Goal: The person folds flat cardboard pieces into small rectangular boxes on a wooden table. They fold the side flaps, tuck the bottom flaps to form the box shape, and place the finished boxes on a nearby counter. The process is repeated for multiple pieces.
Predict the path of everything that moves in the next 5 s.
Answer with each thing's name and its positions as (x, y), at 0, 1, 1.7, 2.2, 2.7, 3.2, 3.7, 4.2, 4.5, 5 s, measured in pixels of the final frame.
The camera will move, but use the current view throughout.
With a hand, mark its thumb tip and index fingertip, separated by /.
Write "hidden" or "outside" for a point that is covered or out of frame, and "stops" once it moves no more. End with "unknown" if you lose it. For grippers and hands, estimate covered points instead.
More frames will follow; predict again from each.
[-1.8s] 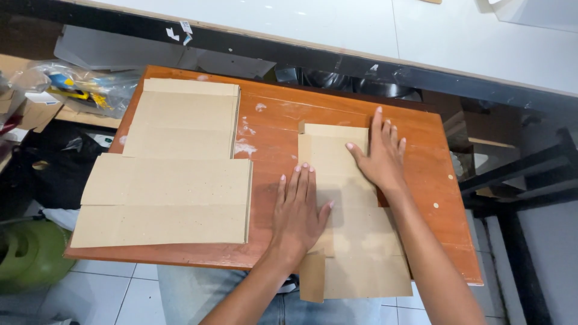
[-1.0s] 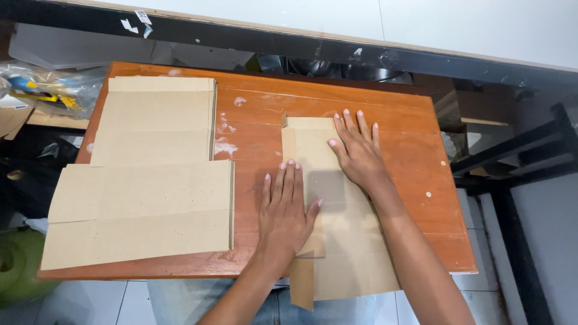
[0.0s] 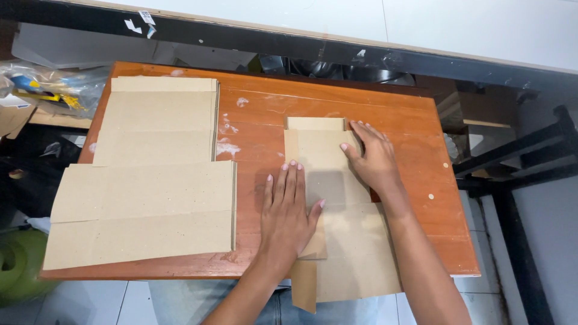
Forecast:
brown cardboard box blank: (334, 208) (329, 206) (328, 207) (327, 205) (325, 203) (322, 203) (319, 202) stops
left hand: (325, 200)/(299, 169) (317, 196)/(306, 168) (315, 195)/(302, 168) (314, 196)/(302, 167) (313, 194)/(299, 166) (311, 193)/(299, 166) (317, 200)/(325, 171) (331, 210)/(334, 188) stops
right hand: (342, 144)/(351, 122) (341, 154)/(341, 134) (332, 148)/(333, 125) (337, 183)/(339, 161) (328, 152)/(332, 133) (336, 203)/(363, 154) (335, 202)/(329, 187) (342, 190)/(335, 189) (339, 189)/(338, 172) (340, 204)/(338, 182)

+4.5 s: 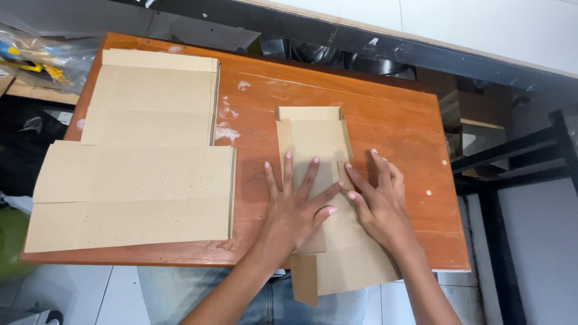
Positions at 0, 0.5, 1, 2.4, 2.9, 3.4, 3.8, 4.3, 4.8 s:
left hand: (336, 209)/(340, 186) (336, 207)/(339, 185) (338, 206)/(339, 186) (331, 202)/(343, 172) (341, 216)/(346, 192) (339, 217)/(345, 189) (337, 216)/(346, 184) (338, 211)/(345, 178) (338, 210)/(343, 179)
right hand: (347, 189)/(345, 171) (347, 204)/(344, 181) (342, 181)/(341, 160) (336, 233)/(335, 231) (344, 211)/(345, 188) (347, 208)/(348, 182) (355, 260)/(356, 226) (345, 204)/(346, 178) (361, 269)/(374, 235)

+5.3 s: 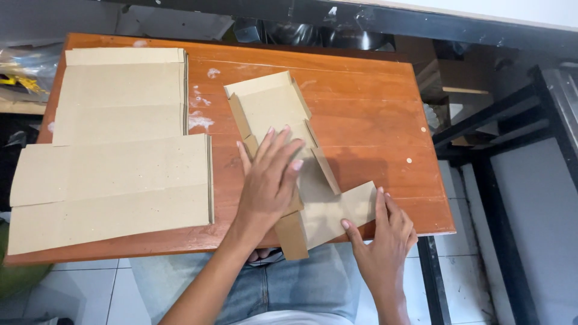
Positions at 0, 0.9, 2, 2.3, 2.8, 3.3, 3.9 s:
brown cardboard box blank: (294, 166) (285, 168) (281, 166) (280, 166) (281, 172) (279, 171) (278, 168)
left hand: (298, 162)/(306, 146) (319, 221)/(319, 198) (316, 218)/(317, 198) (312, 216)/(313, 192) (269, 214)/(276, 189) (277, 239)/(289, 208) (268, 210)/(259, 203)
right hand: (346, 221)/(381, 191) (335, 221)/(336, 192) (317, 208)/(323, 179) (324, 236)/(329, 201) (350, 243)/(356, 212) (307, 255)/(303, 197) (325, 207)/(312, 192)

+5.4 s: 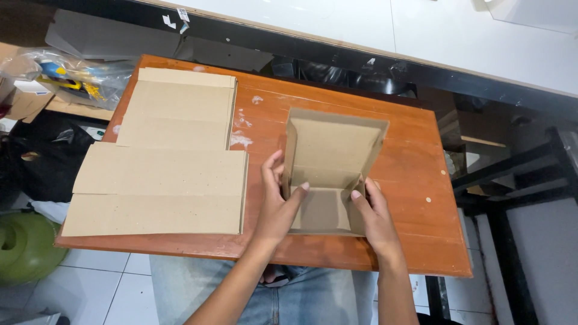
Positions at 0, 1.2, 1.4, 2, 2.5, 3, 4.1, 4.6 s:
brown cardboard box blank: (329, 181) (326, 187) (328, 189) (330, 190) (329, 191) (333, 202) (347, 211) (337, 222)
left hand: (307, 189)/(280, 149) (286, 162)/(284, 137) (286, 164)/(292, 143) (285, 166)/(286, 150) (295, 182)/(292, 156) (283, 178)/(295, 163) (303, 220)/(323, 215) (302, 243)/(316, 239)
right hand: (351, 193)/(354, 170) (357, 183)/(379, 150) (359, 184)/(383, 151) (362, 183)/(391, 158) (367, 185)/(385, 162) (402, 213)/(405, 172) (363, 234)/(370, 204) (364, 239)/(389, 198)

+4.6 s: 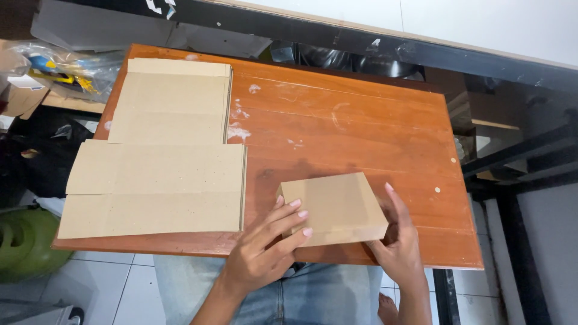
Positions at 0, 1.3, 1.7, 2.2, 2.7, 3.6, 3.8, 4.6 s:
brown cardboard box blank: (332, 212) (324, 206) (318, 206) (319, 202) (321, 205) (319, 200) (320, 195) (324, 201)
left hand: (294, 235)/(308, 232) (273, 231)/(296, 222) (269, 231)/(291, 221) (271, 233)/(293, 218) (274, 235)/(291, 219) (286, 236)/(287, 210) (285, 228)/(281, 195) (316, 224)/(284, 159)
right hand: (362, 229)/(389, 185) (379, 229)/(378, 206) (365, 238)/(362, 214) (360, 229)/(362, 211) (363, 227)/(360, 216) (361, 221)/(360, 210) (361, 220)/(364, 206) (338, 237)/(336, 170)

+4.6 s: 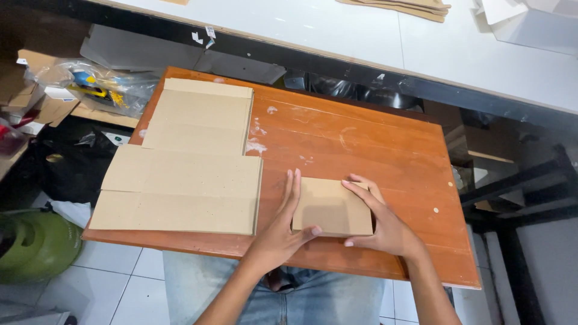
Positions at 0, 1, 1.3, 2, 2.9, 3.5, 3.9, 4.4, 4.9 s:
brown cardboard box blank: (332, 207) outside outside outside outside stops
brown cardboard box blank: (191, 159) (191, 159) (191, 159) (191, 159) (191, 159) (196, 171) (186, 176) (273, 179) (345, 207)
left hand: (325, 226)/(297, 170) (212, 206)/(216, 201) (208, 204)/(215, 199) (208, 205)/(215, 199) (207, 204)/(213, 200) (159, 242)/(174, 215) (105, 229)/(134, 212) (238, 238)/(250, 230) (325, 234)/(327, 233)
right hand: (342, 245)/(342, 184) (268, 7)/outside (255, 2)/outside outside outside (215, 270)/(223, 231) (219, 227)/(199, 216) (321, 238)/(311, 233) (402, 270)/(385, 235)

